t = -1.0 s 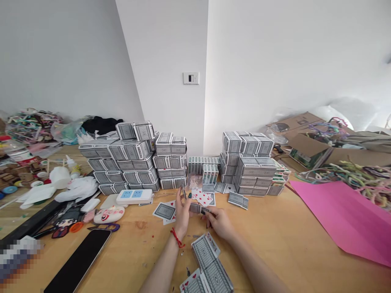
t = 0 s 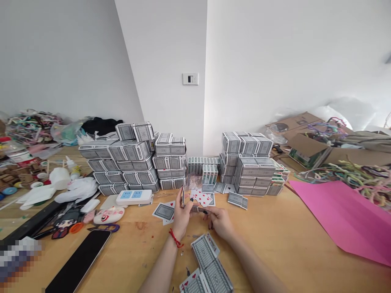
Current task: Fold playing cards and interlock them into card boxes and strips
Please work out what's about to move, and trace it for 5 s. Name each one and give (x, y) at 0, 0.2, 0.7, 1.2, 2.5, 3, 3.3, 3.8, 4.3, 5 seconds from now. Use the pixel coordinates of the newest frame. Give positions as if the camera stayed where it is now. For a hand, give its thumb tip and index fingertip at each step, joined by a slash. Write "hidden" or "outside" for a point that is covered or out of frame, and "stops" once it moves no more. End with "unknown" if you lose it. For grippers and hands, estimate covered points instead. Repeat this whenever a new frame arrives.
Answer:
folded blue-backed card piece: (237, 199) (237, 199) (237, 199) (237, 199) (219, 202) (216, 199) (212, 200) stops
left hand: (192, 200)/(182, 189) (190, 200)/(183, 189) (192, 203)/(187, 190) (188, 197)/(179, 189) (188, 196)/(181, 190) (187, 196)/(183, 190) (185, 195)/(182, 191) (181, 195)/(184, 196) (181, 195)/(184, 196) (187, 196)/(184, 191)
right hand: (208, 211)/(201, 214) (207, 211)/(203, 219) (206, 211)/(204, 222) (215, 205)/(212, 200) (214, 205)/(222, 195) (218, 200)/(218, 196) (217, 202)/(215, 197) stops

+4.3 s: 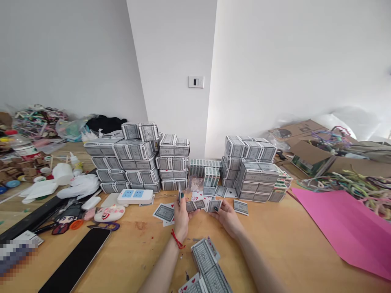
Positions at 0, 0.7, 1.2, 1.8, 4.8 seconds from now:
folded blue-backed card piece: (214, 207) (215, 206) (214, 207) (213, 208) (211, 199)
left hand: (183, 197)/(186, 198) (189, 198)/(185, 193) stops
right hand: (217, 208)/(217, 202) (217, 208)/(217, 203) (220, 203)/(215, 204) (220, 203)/(215, 205) (206, 214)/(208, 206)

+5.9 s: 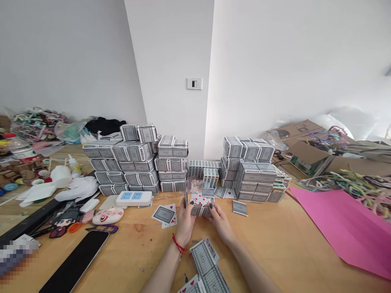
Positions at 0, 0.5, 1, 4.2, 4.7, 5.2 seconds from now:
L-shaped strip of interlocked cards: (195, 209) (182, 208) (181, 205) hidden (178, 205) (177, 205)
red diamonds playing card: (201, 201) (201, 201) (202, 209) (209, 205) (208, 209) (207, 210)
left hand: (193, 204)/(193, 200) (178, 202)/(180, 199) (177, 201)/(183, 198) unknown
right hand: (213, 207)/(206, 208) (213, 207)/(210, 203) (205, 218)/(204, 208) (217, 207)/(211, 205) (216, 209)/(210, 207) (216, 212)/(208, 208)

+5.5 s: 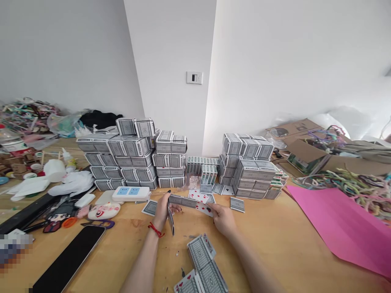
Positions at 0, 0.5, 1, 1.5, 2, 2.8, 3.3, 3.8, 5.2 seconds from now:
L-shaped strip of interlocked cards: (175, 202) (177, 201) (179, 202) (182, 203) (185, 204) (192, 207) stops
red diamonds playing card: (204, 208) (205, 204) (205, 205) (204, 206) (204, 206) (207, 198) (213, 199) (212, 201) (209, 203)
left hand: (171, 193)/(174, 199) (172, 193)/(175, 199) (175, 194)/(177, 200) (177, 194)/(181, 201) (180, 196)/(183, 201) (187, 199)/(191, 201) (187, 197)/(195, 198) (189, 198)/(197, 198) (191, 199)/(200, 200)
right hand: (212, 210)/(205, 206) (211, 204)/(208, 206) (211, 205)/(206, 203) (209, 205)/(205, 204) (209, 205)/(205, 204) (210, 209)/(206, 200) (214, 199)/(209, 199) (213, 200)/(208, 196) (213, 200)/(211, 209)

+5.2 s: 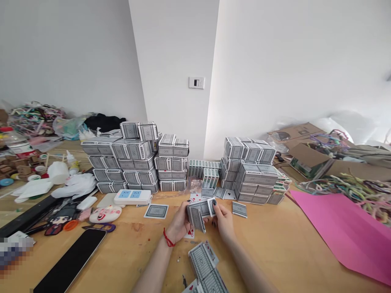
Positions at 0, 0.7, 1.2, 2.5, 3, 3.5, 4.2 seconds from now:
L-shaped strip of interlocked cards: (197, 212) (200, 213) (200, 215) (197, 209) (192, 217) (193, 216) (188, 207)
red diamonds playing card: (211, 207) (211, 210) (211, 212) (211, 198) (211, 203) (213, 206) (205, 203)

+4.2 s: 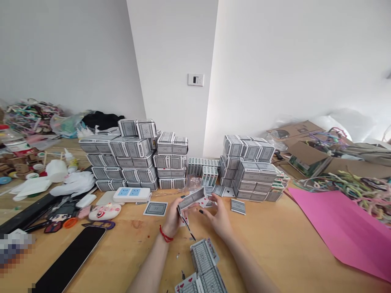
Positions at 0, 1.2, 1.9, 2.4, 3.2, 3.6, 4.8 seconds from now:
left hand: (184, 200)/(190, 196) (191, 202)/(193, 197) (186, 200)/(191, 200) (185, 200)/(190, 201) (189, 205)/(194, 201) (190, 205)/(192, 205) (187, 205)/(186, 211)
right hand: (204, 209)/(210, 195) (210, 211)/(204, 200) (220, 201)/(221, 195) (216, 203)/(216, 199) (212, 208)/(210, 205) (212, 209)/(212, 211) (212, 211)/(213, 213)

